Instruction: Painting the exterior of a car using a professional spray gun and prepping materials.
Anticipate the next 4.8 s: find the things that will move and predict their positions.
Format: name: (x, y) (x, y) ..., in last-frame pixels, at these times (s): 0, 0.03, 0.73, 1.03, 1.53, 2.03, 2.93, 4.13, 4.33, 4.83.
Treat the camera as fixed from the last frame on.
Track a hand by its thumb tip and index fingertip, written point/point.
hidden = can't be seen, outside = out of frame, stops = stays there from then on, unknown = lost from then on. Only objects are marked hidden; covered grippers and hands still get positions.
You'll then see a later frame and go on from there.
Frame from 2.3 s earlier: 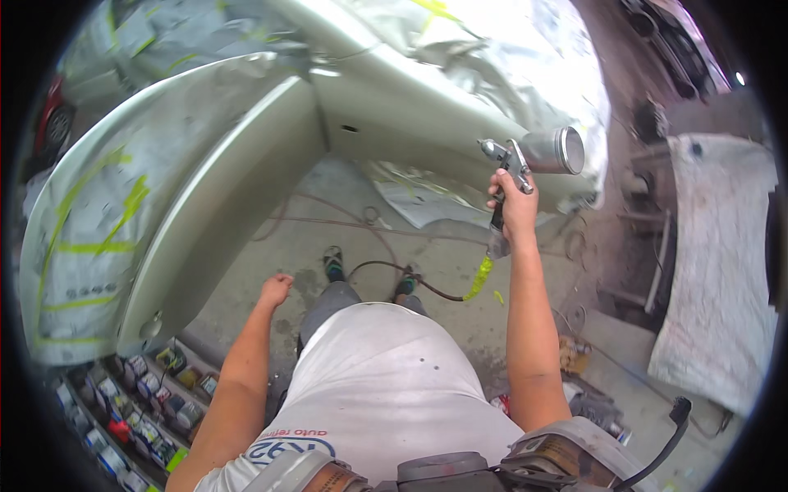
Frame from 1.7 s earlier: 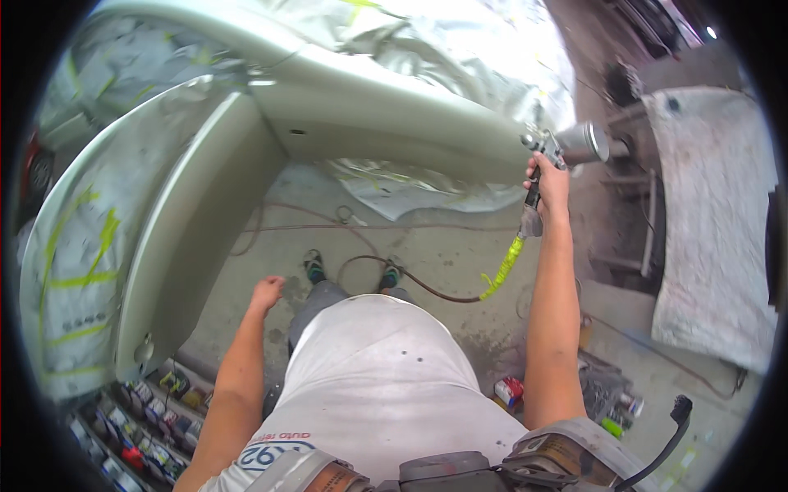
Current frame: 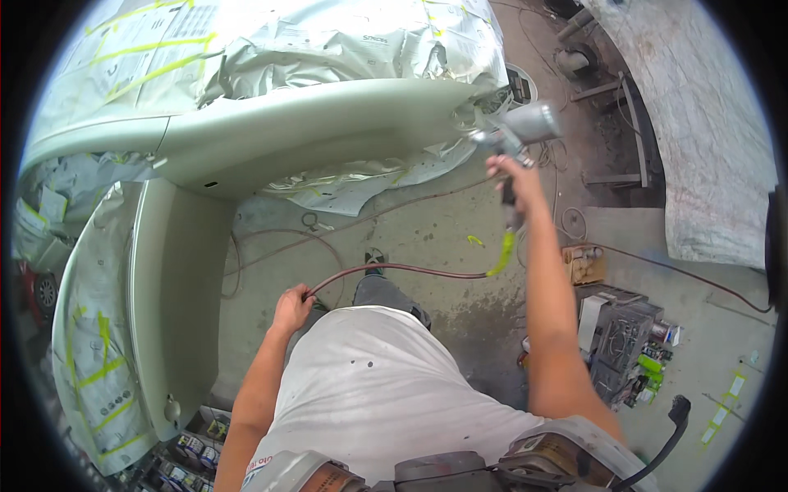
metal paint spray gun with cup: (510, 139) (503, 149) (444, 201) (351, 205) (415, 202) (273, 244) (170, 481) (130, 485) (132, 484) (136, 479)
red air hose with yellow tape: (400, 267) (396, 266) (325, 295) (304, 326) (290, 351) (255, 402) (217, 455) outside (171, 490) (163, 491)
red heat gun: outside outside outside outside outside outside outside outside outside (159, 448)
left hand: (315, 296)/(310, 292) (311, 298)/(306, 294) (268, 345)/(264, 342) (278, 378)/(275, 377) (287, 403)/(286, 400) (273, 448)/(275, 448) (264, 444)/(270, 444) (193, 482)/(201, 490) (195, 479)/(200, 490) (167, 452)/(161, 454)
right hand: (515, 153)/(512, 150) (500, 163)/(497, 160) (431, 206)/(430, 205) (348, 222)/(346, 215) (398, 202)/(393, 200) (257, 235)/(255, 241) (187, 490)/(172, 482) (136, 491)/(134, 487) (145, 491)/(136, 484) (152, 489)/(141, 484)

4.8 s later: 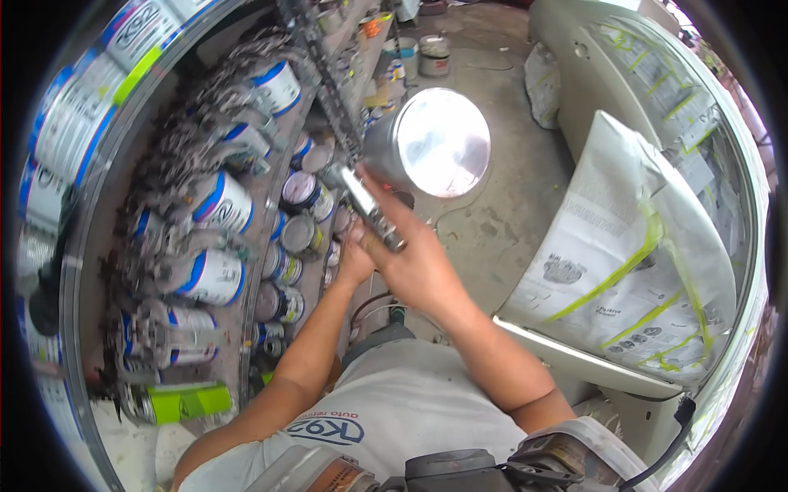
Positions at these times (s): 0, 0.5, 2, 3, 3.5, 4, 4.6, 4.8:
metal paint spray gun with cup: (394, 178) (454, 170) (595, 110) (573, 51) (566, 34) (611, 110) (624, 108) (622, 128)
red air hose with yellow tape: (369, 305) hidden (555, 121) (532, 67) (519, 42) (553, 99) (570, 103) (567, 108)
red heat gun: (371, 202) (424, 174) (422, 10) outside hidden hidden hidden hidden
left hand: (382, 242)/(369, 213) (418, 199)/(410, 195) (412, 32)/(402, 25) outside outside outside (579, 111)/(579, 120) (578, 127)/(579, 134)
right hand: (357, 235)/(361, 177) (425, 202)/(445, 162) (581, 109)/(585, 111) (555, 47)/(566, 51) (553, 26)/(563, 33) (601, 94)/(609, 105) (615, 95)/(622, 106) (616, 114)/(622, 128)

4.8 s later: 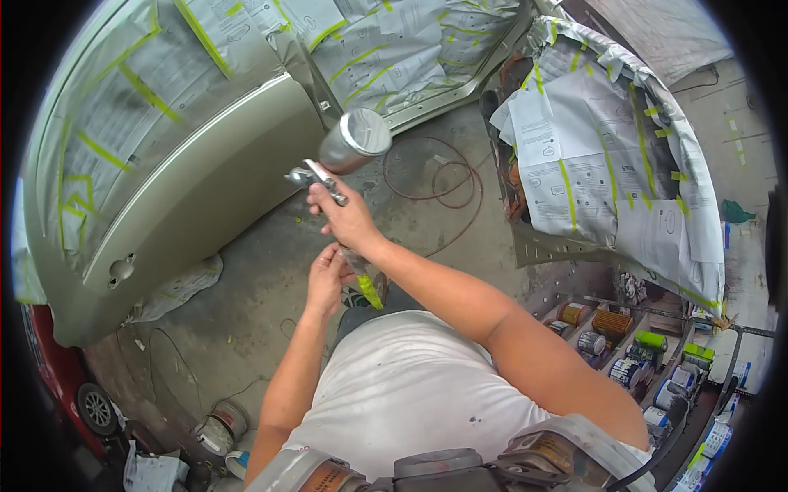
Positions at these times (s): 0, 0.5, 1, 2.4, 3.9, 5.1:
metal paint spray gun with cup: (332, 170) (370, 185) (468, 128) outside hidden hidden
red air hose with yellow tape: (372, 295) (368, 283) (420, 205) (536, 85) (332, 107) (110, 326)
left hand: (340, 249)/(349, 244) (373, 317)/(364, 318) (399, 254)/(392, 258) (446, 163)/(441, 165) (246, 254)/(242, 260) (166, 385)/(167, 394)
right hand: (312, 189)/(314, 168) (357, 194)/(359, 192) (456, 131)/(457, 130) outside unknown

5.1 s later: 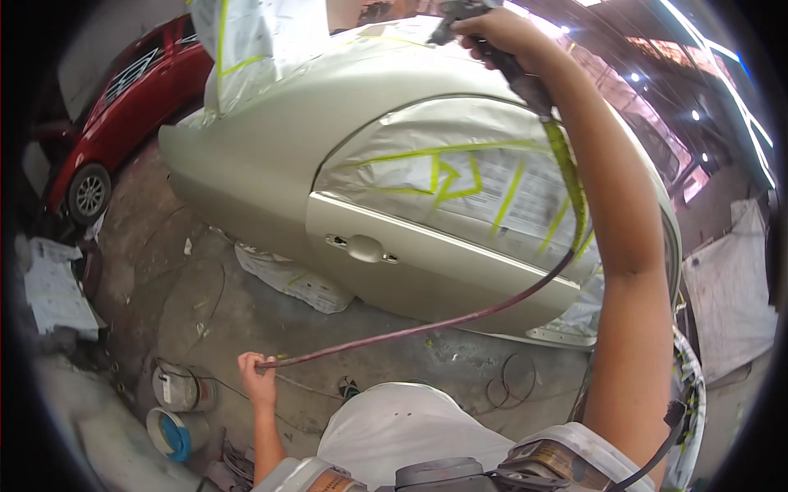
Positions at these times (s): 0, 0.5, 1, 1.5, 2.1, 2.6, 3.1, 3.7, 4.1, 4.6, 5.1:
metal paint spray gun with cup: (468, 17) (540, 8) (567, 55) (201, 68) (322, 65) (287, 141) (290, 204) (217, 236) (330, 257) (536, 319) (604, 346)
red air hose with yellow tape: (449, 322) (468, 315) (407, 321) (202, 271) (204, 291) (236, 297) (241, 298) (220, 281) (246, 309) (353, 362) (423, 359)
left hand: (273, 359)/(262, 364) (301, 350)/(288, 351) (262, 314)/(252, 316) (162, 313)/(156, 319) (187, 307)/(181, 308) (198, 327)/(196, 327) (204, 310)/(202, 310) (194, 302)/(194, 302) (207, 303)/(203, 305) (251, 338)/(244, 333) (286, 361)/(278, 354)
right hand: (454, 27)/(460, 36) (526, 21)/(533, 35) (563, 62)/(564, 71) (199, 87)/(204, 91) (300, 96)/(316, 98) (267, 168)/(279, 167) (262, 221)/(288, 202) (200, 254)/(213, 227) (301, 265)/(325, 250) (517, 316)/(516, 316) (590, 339)/(588, 340)

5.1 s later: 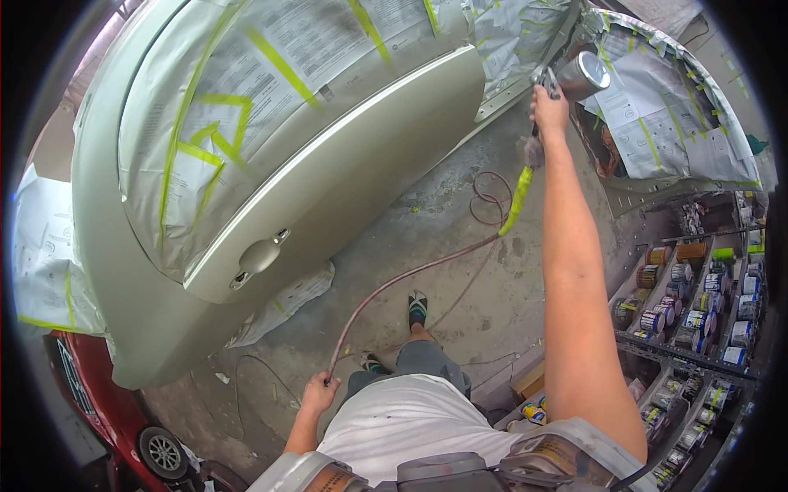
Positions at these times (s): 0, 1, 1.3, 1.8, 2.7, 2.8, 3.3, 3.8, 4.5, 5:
metal paint spray gun with cup: (557, 81) (310, 320) (482, 162) (570, 81) (487, 187) (468, 205) (377, 269) (493, 184) (374, 279) (470, 201)
red air hose with yellow tape: (406, 274) (331, 375) (408, 316) (483, 253) (426, 283) (413, 298) (359, 362) (418, 268) (357, 366) (406, 295)
left hand: (339, 382)/(331, 383) (329, 428)/(327, 431) (357, 412)/(352, 415) (383, 376)/(374, 386) (372, 392)/(368, 403) (363, 398)/(360, 408) (319, 437)/(317, 443) (365, 376)/(363, 382) (316, 433)/(312, 438) (356, 388)/(351, 391)
right hand: (535, 86)/(534, 88) (316, 345)/(313, 333) (469, 186)/(467, 165) (561, 92)/(553, 91) (473, 194)/(473, 192) (457, 212)/(456, 210) (373, 280)/(373, 268) (480, 188)/(481, 186) (374, 290)/(370, 275) (458, 210)/(458, 203)

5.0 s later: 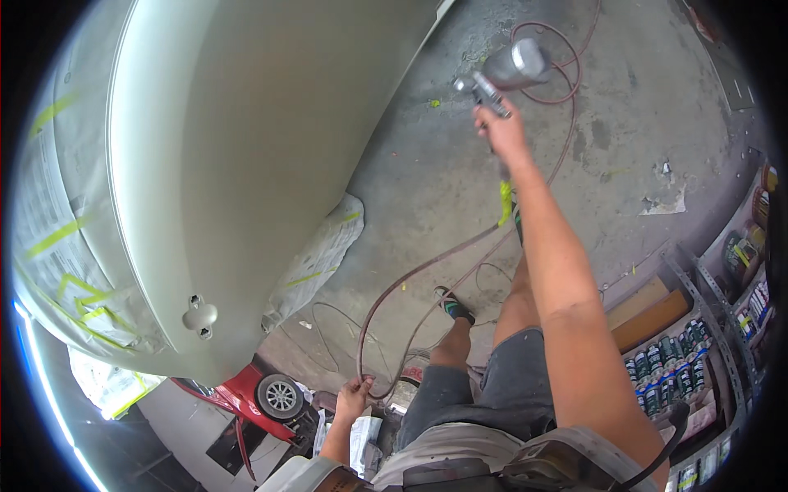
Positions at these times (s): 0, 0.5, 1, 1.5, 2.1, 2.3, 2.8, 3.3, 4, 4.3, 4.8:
metal paint spray gun with cup: (495, 86) (439, 175) (391, 215) (553, 19) (358, 288) (333, 320) (496, 55) (517, 39) (324, 330) (437, 124) hidden
red air hose with yellow tape: (406, 276) (370, 314) (381, 326) (413, 245) (360, 352) (364, 357) (413, 287) (379, 301) (343, 351) (392, 311) (407, 279)
left hand: (371, 380)/(371, 379) (352, 386)/(353, 385) (362, 394)/(362, 393) (384, 366)/(386, 361) (356, 397)/(357, 397) (358, 395)/(359, 395) (381, 367)/(381, 364) (372, 376)/(374, 372) (369, 394)/(371, 393) (379, 372)/(380, 368) (391, 371)/(395, 366)
right hand: (476, 109)/(476, 94) (422, 206)/(424, 174) (387, 243)/(378, 213) (518, 47)/(522, 28) (356, 315)/(345, 286) (341, 342)/(320, 319) (473, 102)/(470, 62) (491, 85)/(489, 67) (341, 349)/(334, 333) (417, 188)/(404, 131) outside

